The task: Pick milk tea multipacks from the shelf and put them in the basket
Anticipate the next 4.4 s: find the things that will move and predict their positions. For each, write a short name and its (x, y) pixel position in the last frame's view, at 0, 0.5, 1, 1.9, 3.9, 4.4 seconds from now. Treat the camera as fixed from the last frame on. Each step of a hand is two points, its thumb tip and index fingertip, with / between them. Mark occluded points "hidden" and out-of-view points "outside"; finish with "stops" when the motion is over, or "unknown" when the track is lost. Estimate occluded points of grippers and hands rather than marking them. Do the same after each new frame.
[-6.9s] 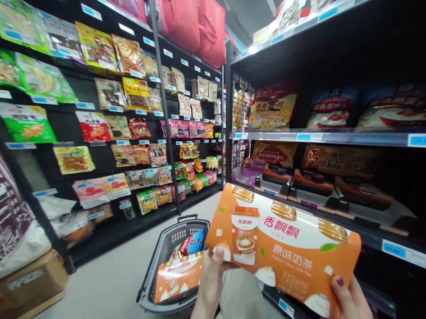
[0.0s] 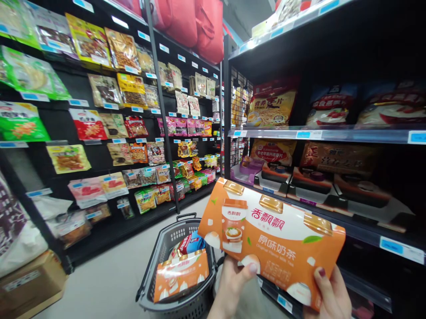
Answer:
orange milk tea multipack: (270, 238) (269, 237) (269, 237) (254, 228) (288, 228) (270, 236)
right hand: (316, 261)/(320, 247) (316, 261)/(319, 246) (316, 262)/(320, 248) (302, 260)/(304, 245) (324, 268)/(320, 246) (314, 263)/(312, 242)

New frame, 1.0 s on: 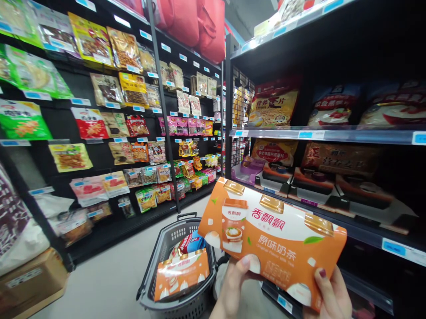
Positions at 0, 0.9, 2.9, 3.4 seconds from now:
orange milk tea multipack: (270, 237) (255, 228) (289, 229) (271, 237)
left hand: (243, 254)/(253, 247) (281, 281)/(265, 246) (296, 303)/(276, 251) (280, 291)/(276, 261)
right hand: (318, 263)/(322, 249) (304, 261)/(306, 246) (326, 270)/(322, 247) (316, 264)/(314, 243)

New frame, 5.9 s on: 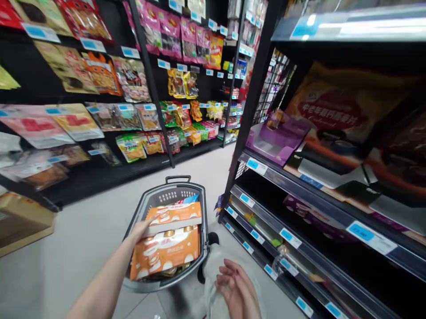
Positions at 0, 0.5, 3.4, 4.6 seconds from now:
orange milk tea multipack: (173, 217) (173, 216) (168, 234) (168, 234)
purple taro milk tea multipack: (314, 221) (314, 221) outside outside
left hand: (159, 215)/(153, 221) (161, 219)/(153, 224) outside/(241, 317) outside
right hand: (236, 274)/(227, 263) (243, 271)/(232, 262) outside outside

